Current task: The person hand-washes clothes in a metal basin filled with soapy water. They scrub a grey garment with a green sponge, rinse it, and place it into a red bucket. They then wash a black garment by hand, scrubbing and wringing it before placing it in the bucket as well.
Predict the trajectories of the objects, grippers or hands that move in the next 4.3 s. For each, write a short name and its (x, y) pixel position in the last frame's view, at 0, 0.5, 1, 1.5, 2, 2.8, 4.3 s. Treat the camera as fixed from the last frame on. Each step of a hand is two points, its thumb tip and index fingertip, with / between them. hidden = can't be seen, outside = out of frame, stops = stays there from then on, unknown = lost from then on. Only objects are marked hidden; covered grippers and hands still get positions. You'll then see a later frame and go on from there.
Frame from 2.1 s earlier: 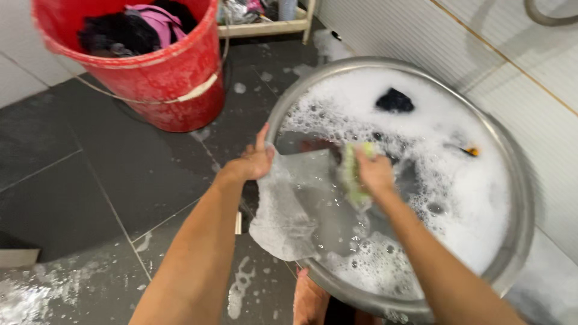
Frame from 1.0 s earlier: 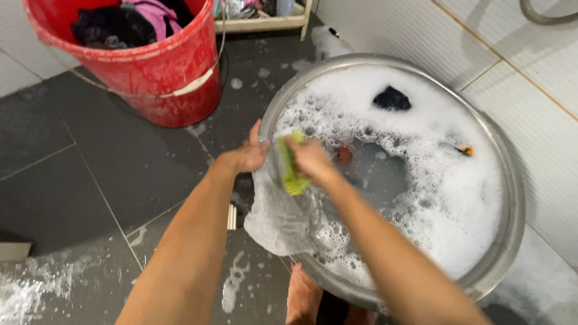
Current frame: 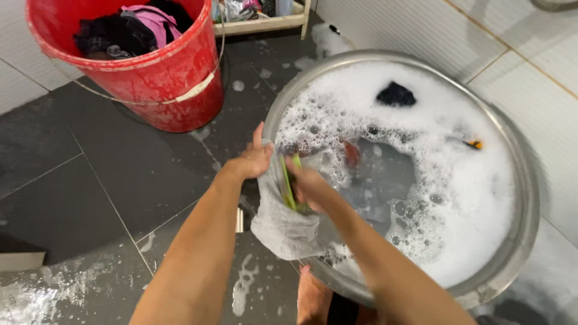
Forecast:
grey garment: (285, 215) (293, 208) (277, 139) (286, 152) (291, 158) (296, 196) (278, 188)
green scrub brush: (291, 183) (352, 139) (387, 78) (358, 157) (264, 207) (322, 136) (269, 215)
left hand: (271, 146)/(257, 124) (267, 150)/(243, 148) (217, 64)/(225, 73) (247, 202)/(246, 186) (245, 187)/(248, 191) (259, 214)/(281, 213) (224, 195)/(235, 217)
right hand: (288, 157)/(290, 182) (323, 154)/(337, 150) (381, 96)/(376, 80) (360, 177)/(361, 159) (262, 224)/(265, 205) (304, 145)/(311, 150) (262, 230)/(268, 222)

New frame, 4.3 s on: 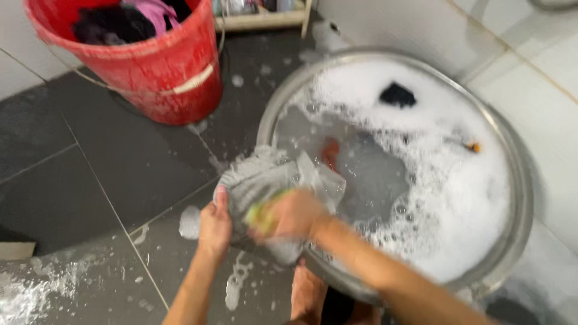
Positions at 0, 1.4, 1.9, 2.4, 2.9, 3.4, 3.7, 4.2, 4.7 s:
grey garment: (275, 185) (285, 196) (289, 180) (285, 200) (288, 178) (274, 196) (273, 196) (266, 182) (269, 190)
green scrub brush: (266, 210) (256, 177) (266, 207) (305, 171) (318, 179) (260, 156) (254, 149) (260, 189) (270, 146)
left hand: (221, 191)/(232, 213) (251, 155)/(243, 162) (246, 156)/(239, 160) (245, 161)/(237, 165) (240, 165)/(230, 162) (218, 154)/(220, 156) (217, 157)/(224, 156) (212, 159)/(218, 160) (220, 153)/(218, 155)
right hand: (259, 224)/(265, 217) (273, 182)/(287, 184) (277, 175)/(286, 179) (290, 178)/(303, 185) (312, 197)/(313, 192) (247, 173)/(254, 156) (248, 174)/(255, 165) (253, 208)/(268, 203) (256, 161)/(272, 159)

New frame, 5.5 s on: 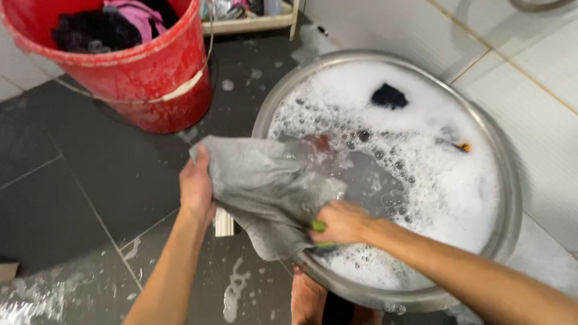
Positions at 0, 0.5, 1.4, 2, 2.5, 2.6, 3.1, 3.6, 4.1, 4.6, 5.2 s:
grey garment: (266, 191) (263, 191) (261, 204) (261, 193) (254, 189) (259, 181) (259, 180) (275, 134) (260, 186) (256, 191) (249, 186)
green scrub brush: (321, 232) (298, 174) (287, 200) (302, 175) (296, 166) (252, 192) (316, 183) (365, 61) (283, 187) (277, 180) (270, 150)
left hand: (200, 148)/(216, 146) (222, 190)/(226, 186) (221, 196)/(230, 183) (212, 189)/(201, 193) (195, 165)/(194, 169) (205, 164)/(208, 168) (241, 212)/(222, 167) (209, 122)/(218, 109) (229, 177)/(239, 169) (219, 179)/(235, 169) (213, 165)/(232, 157)
right hand: (306, 234)/(326, 234) (285, 175)/(302, 176) (282, 212)/(292, 211) (282, 189)/(297, 190) (289, 175)/(305, 182) (251, 207)/(251, 199) (300, 227)/(298, 196) (359, 99)/(361, 81) (268, 189)/(283, 180) (265, 186)/(277, 186) (272, 152)/(277, 162)

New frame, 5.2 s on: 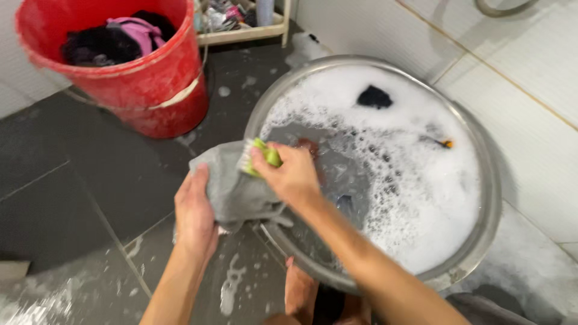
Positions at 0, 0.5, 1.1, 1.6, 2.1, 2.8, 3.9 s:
grey garment: (237, 188) (231, 201) (232, 198) (235, 192) (273, 178) (336, 196) (570, 137)
green scrub brush: (260, 156) (243, 162) (249, 161) (241, 147) (362, 199) (413, 194) (413, 194)
left hand: (203, 169)/(221, 162) (189, 162)/(210, 155) (186, 169)/(207, 165) (195, 160)/(216, 158) (277, 121)/(280, 118) (325, 209)/(329, 177) (553, 8)/outside
right hand: (257, 156)/(263, 166) (243, 163)/(240, 164) (241, 176)/(256, 177) (228, 161)/(240, 161) (342, 198)/(350, 192) (382, 226)/(372, 200) outside

